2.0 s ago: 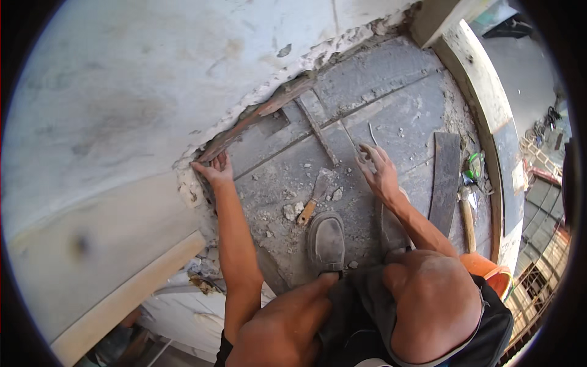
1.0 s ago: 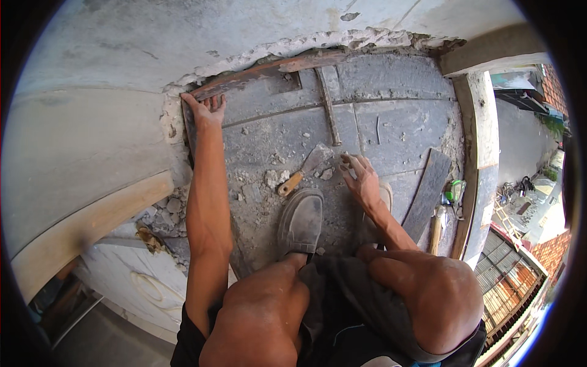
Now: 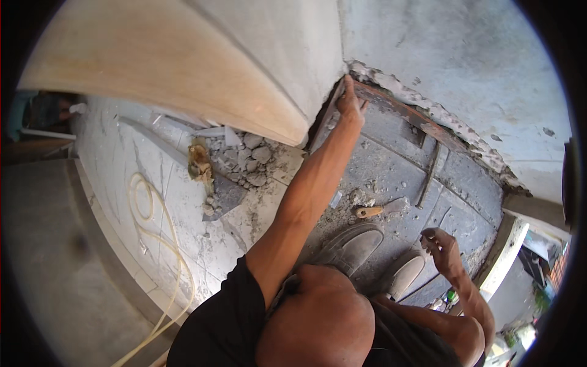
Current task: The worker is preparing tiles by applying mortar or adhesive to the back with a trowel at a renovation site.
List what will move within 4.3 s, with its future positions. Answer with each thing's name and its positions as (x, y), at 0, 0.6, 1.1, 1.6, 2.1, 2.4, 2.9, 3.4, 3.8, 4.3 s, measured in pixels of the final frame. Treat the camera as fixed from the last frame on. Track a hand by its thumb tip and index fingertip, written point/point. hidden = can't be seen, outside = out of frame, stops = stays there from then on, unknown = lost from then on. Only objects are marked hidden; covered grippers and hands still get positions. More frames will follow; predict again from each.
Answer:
long narrow tile strip with reddish edge: (415, 117) (393, 112) (391, 113) (392, 113) (392, 113) (399, 116) (400, 114) (402, 115) (406, 115) hidden
small grey rubble chip: (427, 243) (380, 125) (375, 122) (372, 114) stops
left hand: (345, 76)/(350, 88) (327, 76)/(332, 86) (325, 76)/(331, 89) (326, 77)/(331, 92) (327, 77)/(330, 93) (335, 81)/(337, 86) (337, 76)/(340, 85) (341, 80)/(343, 87) (345, 77)/(346, 84) unknown
right hand: (426, 240)/(424, 236) (376, 128)/(381, 129) (374, 128)/(379, 124) (370, 117)/(373, 117) (373, 128)/(378, 124) (414, 155)/(419, 151) (370, 184)/(373, 179) (320, 209)/(319, 192) (249, 182)/(241, 165) (252, 193)/(248, 179)

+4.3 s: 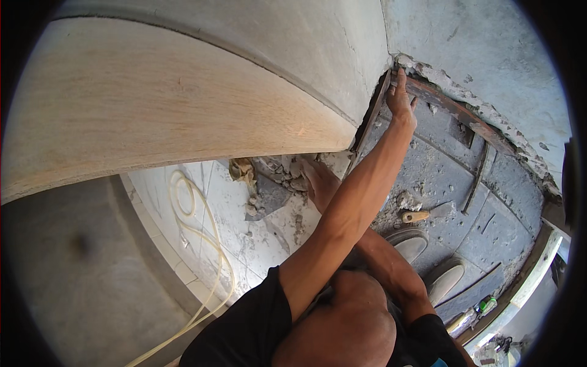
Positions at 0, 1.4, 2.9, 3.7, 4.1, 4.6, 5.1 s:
right hand: (305, 189)/(301, 175) (435, 124)/(445, 119) (319, 200)/(315, 189) (432, 119)/(435, 117) (428, 114)/(430, 113) (434, 116)/(435, 114) (433, 115)/(435, 115)

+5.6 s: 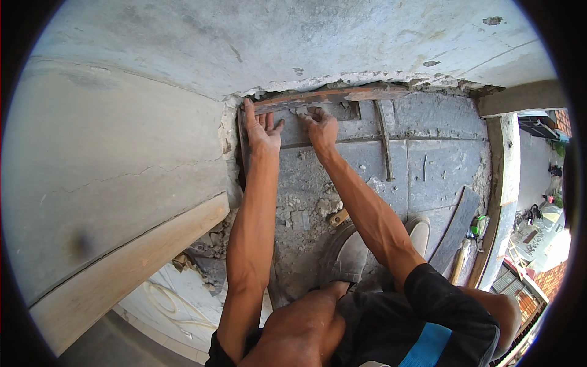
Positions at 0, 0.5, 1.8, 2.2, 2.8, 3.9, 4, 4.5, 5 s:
long narrow tile strip with reddish edge: (329, 96) (329, 97) (326, 96) (326, 93) (326, 93) (326, 93) (326, 93) (325, 91) (302, 80)
pale concrete fragment: hidden hidden hidden hidden hidden (233, 273) (275, 245) (396, 140) (379, 104)
left hand: (245, 102)/(254, 104) (245, 102)/(254, 106) (236, 106)/(251, 108) (283, 136)/(276, 133) (205, 264)/(198, 260) (225, 279)/(211, 274) (257, 251)/(240, 242) (349, 127)/(351, 109) (337, 85)/(337, 73)
right hand: (303, 114)/(307, 112) (300, 112)/(303, 112) (331, 116)/(330, 119) (385, 124)/(382, 124) (337, 145)/(337, 142) (287, 236)/(284, 224) (286, 244)/(282, 230) (394, 141)/(392, 138) (378, 109)/(384, 102)

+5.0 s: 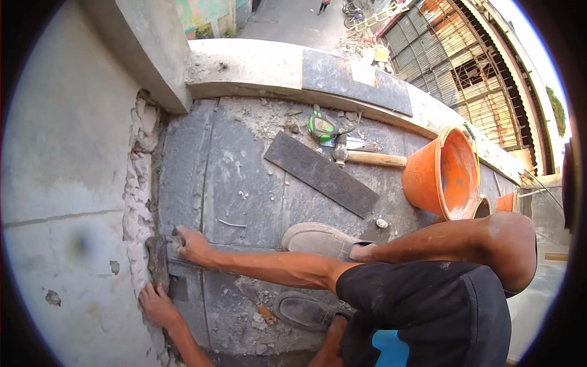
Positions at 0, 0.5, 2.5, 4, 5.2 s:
long narrow tile strip with reddish edge: (160, 284) (167, 272) (167, 271) (165, 268) (173, 286)
pale concrete fragment: (178, 240) (180, 235) (181, 226) (177, 226) (182, 221)
left hand: (160, 283)/(150, 280) (164, 276)/(155, 274) stops
right hand: (182, 244)/(177, 231) (184, 244)/(181, 229) (179, 226)/(186, 222) (180, 229)/(179, 216) (183, 226)/(176, 209)

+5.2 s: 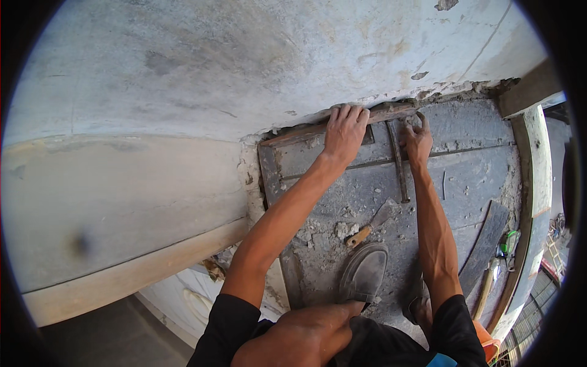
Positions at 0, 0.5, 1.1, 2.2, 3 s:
left hand: (361, 123)/(366, 110) (300, 153)/(291, 150) (262, 141)/(274, 143) (261, 139)/(271, 142) (347, 170)/(346, 161)
right hand: (407, 124)/(416, 113) (411, 117)/(422, 109) (410, 117)/(414, 111) (411, 118)/(413, 112) (495, 228)/(499, 207)

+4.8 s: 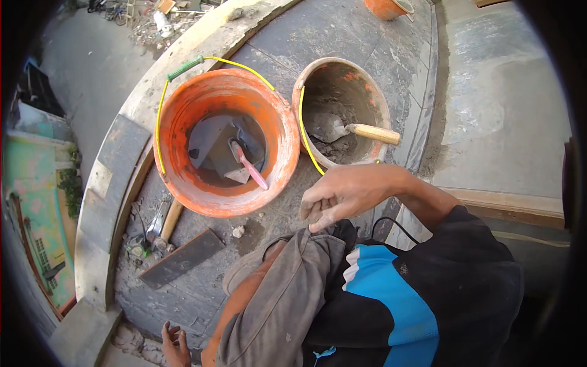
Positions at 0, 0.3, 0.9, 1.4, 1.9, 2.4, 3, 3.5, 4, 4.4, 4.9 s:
notched dark grey tile: (110, 182) (110, 182) (110, 182) (110, 182) (109, 194) (83, 268) outside outside (153, 362) outside outside
wooden-handled mortar trowel: (352, 129) (354, 132) (324, 129) hidden hidden hidden hidden hidden hidden hidden hidden
left hand: (181, 334)/(168, 323) (178, 331)/(165, 323) (178, 336)/(168, 332) (182, 348)/(168, 345) (252, 324)/(244, 322) (216, 323)/(199, 318) outside outside outside outside outside
right hand: (317, 221)/(315, 211) (357, 117)/(365, 109) (309, 116)/(306, 100) (131, 172)/(118, 161) (126, 178)/(108, 171) (72, 246)/(74, 225) outside (192, 363)/outside (142, 297)/(133, 308) (162, 356)/outside outside

